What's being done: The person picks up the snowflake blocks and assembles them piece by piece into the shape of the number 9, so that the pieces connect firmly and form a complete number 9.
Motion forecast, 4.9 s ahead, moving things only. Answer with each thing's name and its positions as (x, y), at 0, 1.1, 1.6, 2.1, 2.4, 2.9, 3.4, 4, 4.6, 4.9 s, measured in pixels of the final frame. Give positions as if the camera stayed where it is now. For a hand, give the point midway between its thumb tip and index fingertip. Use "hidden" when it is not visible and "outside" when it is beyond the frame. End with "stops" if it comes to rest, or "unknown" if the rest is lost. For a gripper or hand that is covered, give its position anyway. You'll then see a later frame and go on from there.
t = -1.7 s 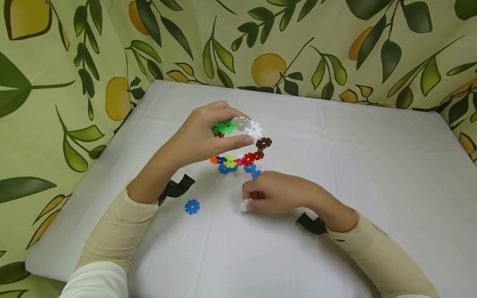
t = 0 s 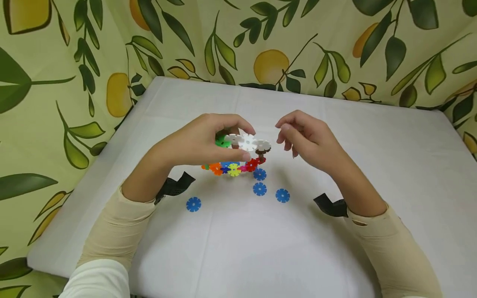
multicolored snowflake block chain: (234, 170) (229, 176) (248, 168) (256, 166) (260, 164) (266, 170) (283, 157) (287, 156) (284, 164) (285, 165)
white snowflake block: (262, 146) (250, 131) (264, 133) (262, 132) (265, 130) (259, 118) (254, 114) (255, 114) (256, 118) (256, 119)
left hand: (254, 147) (241, 139) (253, 133) (253, 135) (256, 131) (249, 110) (256, 114) (257, 114) (260, 117) (262, 120)
right hand: (281, 133) (251, 135) (266, 133) (266, 133) (273, 126) (272, 130) (279, 122) (281, 115) (277, 117) (277, 119)

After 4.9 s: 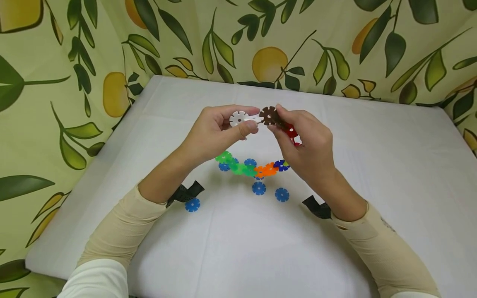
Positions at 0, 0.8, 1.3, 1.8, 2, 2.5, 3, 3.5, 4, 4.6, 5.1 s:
multicolored snowflake block chain: (283, 164) (292, 135) (282, 104) (281, 102) (263, 117) (184, 78) (181, 77) (192, 80) (218, 95) (231, 103) (231, 106)
white snowflake block: (254, 118) (240, 96) (220, 80) (223, 81) (208, 107) (139, 104) (136, 94) (145, 92) (179, 100) hidden hidden
blue snowflake block: (233, 162) (233, 162) (233, 162) (233, 162) (233, 162) (233, 162) (233, 162) (278, 161) (280, 168) (281, 156) (275, 149)
blue snowflake block: (192, 204) (192, 204) (192, 204) (192, 204) (192, 204) (192, 204) (200, 190) (260, 191) stops
blue snowflake block: (259, 188) (259, 188) (259, 188) (259, 188) (259, 188) (259, 188) (263, 183) (266, 179) (271, 183) stops
blue snowflake block: (224, 166) (224, 166) (224, 166) (224, 166) (224, 166) (224, 166) (224, 166) (267, 166) (280, 173) stops
left hand: (260, 118) (245, 95) (225, 77) (256, 115) (269, 127) (202, 68) (201, 67) (213, 72) (238, 91) (250, 103) (252, 105)
right hand: (275, 118) (282, 107) (282, 112) (283, 115) (272, 125) (241, 162) (204, 204) (266, 188) (284, 175) (285, 156) (280, 154)

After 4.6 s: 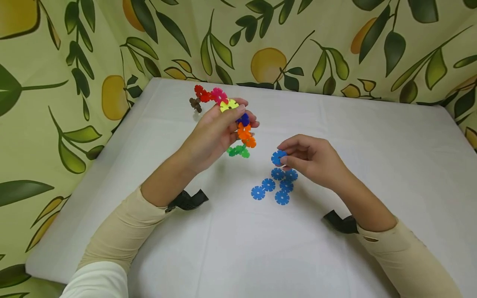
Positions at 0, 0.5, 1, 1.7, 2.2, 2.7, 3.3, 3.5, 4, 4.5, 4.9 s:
multicolored snowflake block chain: (229, 105) (229, 108) (220, 110) (224, 118) (227, 123) (226, 127) (231, 127) (216, 116) (211, 113) (198, 114) (210, 121)
white snowflake block: hidden hidden hidden (188, 117) (196, 119) (193, 127) (189, 137) (175, 148) (179, 133) (179, 127) (179, 123)
blue snowflake block: (279, 158) (271, 153) (248, 142) (253, 143) (254, 149) (249, 151) (264, 136) (251, 124) (241, 128) (223, 134) (236, 143)
blue snowflake block: (258, 193) (258, 193) (258, 193) (258, 193) (258, 193) (258, 193) (258, 193) (258, 193) (258, 193) (251, 180) (256, 154)
left hand: (248, 105) (250, 107) (241, 106) (255, 117) (259, 123) (257, 127) (264, 127) (252, 114) (243, 109) (228, 112) (243, 122)
right hand: (284, 157) (278, 156) (257, 150) (260, 150) (259, 155) (256, 158) (267, 138) (265, 147) (261, 199) (253, 191) (258, 164)

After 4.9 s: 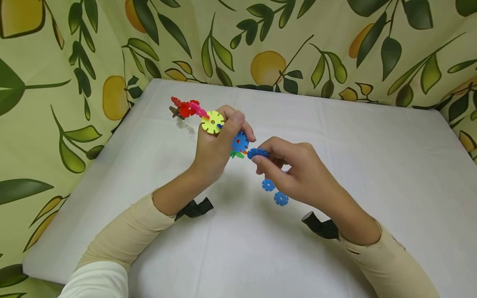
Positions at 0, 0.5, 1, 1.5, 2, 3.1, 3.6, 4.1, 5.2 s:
multicolored snowflake block chain: (212, 122) (219, 128) (220, 129) (222, 130) (217, 117) (208, 114) (208, 114) (211, 116) (212, 122)
white snowflake block: (182, 123) (187, 130) (189, 130) (191, 130) (184, 141) hidden (184, 136) (182, 133) (189, 143)
blue snowflake block: (239, 142) (246, 149) (245, 151) (246, 151) (242, 126) (241, 125) (233, 123) (235, 126) (237, 134)
blue snowflake block: (258, 154) (257, 155) (257, 160) (257, 158) (261, 135) (245, 129) (248, 132) (251, 135) (249, 139)
blue snowflake block: (268, 185) (268, 185) (268, 185) (268, 185) (268, 185) (266, 186) (261, 149) (264, 141) (261, 145)
left hand: (244, 123) (253, 131) (251, 133) (253, 135) (257, 122) (241, 106) (246, 111) (251, 115) (252, 129)
right hand: (259, 164) (259, 167) (257, 168) (256, 167) (268, 157) (267, 188) (263, 149) (268, 140) (266, 145)

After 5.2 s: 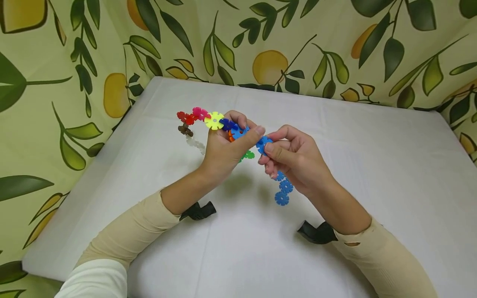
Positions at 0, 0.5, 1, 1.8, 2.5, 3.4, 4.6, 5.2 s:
multicolored snowflake block chain: (215, 121) (223, 115) (216, 108) (217, 109) (219, 112) (215, 108) (206, 102) (203, 101)
white snowflake block: (191, 142) (183, 144) (183, 145) (186, 146) (190, 141) (181, 139) (173, 140) (172, 138)
blue snowflake block: (239, 133) (251, 127) (242, 117) (243, 118) (245, 123) (241, 120) (234, 112) (232, 110)
blue snowflake block: (252, 139) (262, 131) (256, 119) (257, 120) (259, 126) (256, 122) (249, 115) (247, 112)
blue snowflake block: (264, 145) (272, 135) (268, 127) (269, 128) (272, 136) (267, 131) (260, 122) (258, 119)
blue snowflake block: (282, 198) (282, 198) (281, 198) (280, 143) (284, 139) (277, 138) (271, 128) (269, 125)
blue snowflake block: (279, 176) (279, 176) (279, 176) (279, 176) (279, 176) (279, 176) (283, 141) (282, 134)
left hand: (255, 128) (262, 128) (254, 116) (254, 116) (259, 124) (257, 122) (248, 111) (246, 108)
right hand: (269, 145) (275, 136) (284, 198) (280, 153) (283, 147) (278, 157) (286, 140) (287, 132)

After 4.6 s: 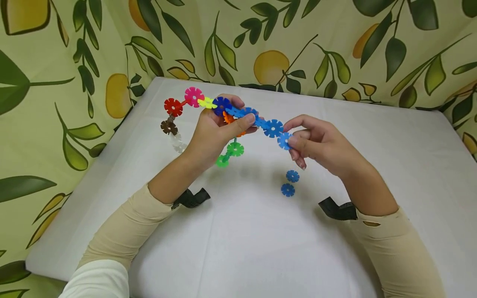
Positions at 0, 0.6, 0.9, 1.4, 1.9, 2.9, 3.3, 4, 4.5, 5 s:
multicolored snowflake block chain: (208, 103) (204, 101) (204, 101) (207, 102) (205, 102) (197, 95) (196, 92) (192, 91) (191, 93) (192, 95)
white snowflake block: (175, 140) (173, 138) (173, 139) (177, 143) (175, 143) (161, 138) (159, 135) (160, 133) (163, 132) (166, 132)
blue snowflake block: (236, 113) (233, 110) (232, 110) (235, 111) (232, 110) (223, 104) (222, 103) (221, 101) (220, 103) (222, 106)
blue snowflake block: (250, 115) (248, 112) (248, 112) (250, 114) (248, 113) (237, 109) (235, 108) (234, 106) (235, 109) (236, 111)
blue snowflake block: (262, 123) (259, 120) (259, 120) (261, 124) (260, 121) (250, 117) (247, 116) (247, 114) (250, 115) (250, 119)
blue snowflake block: (273, 128) (270, 125) (270, 126) (271, 131) (272, 129) (262, 123) (257, 122) (259, 121) (262, 122) (263, 126)
blue snowflake block: (285, 141) (284, 135) (285, 136) (285, 142) (284, 137) (275, 132) (269, 132) (272, 131) (274, 131) (274, 136)
blue snowflake block: (288, 190) (288, 190) (288, 190) (288, 190) (288, 190) (288, 190) (286, 189) (282, 145) (286, 138) (284, 141)
right hand: (287, 140) (288, 132) (287, 136) (291, 141) (291, 139) (280, 138) (288, 190) (282, 154) (286, 148) (284, 151)

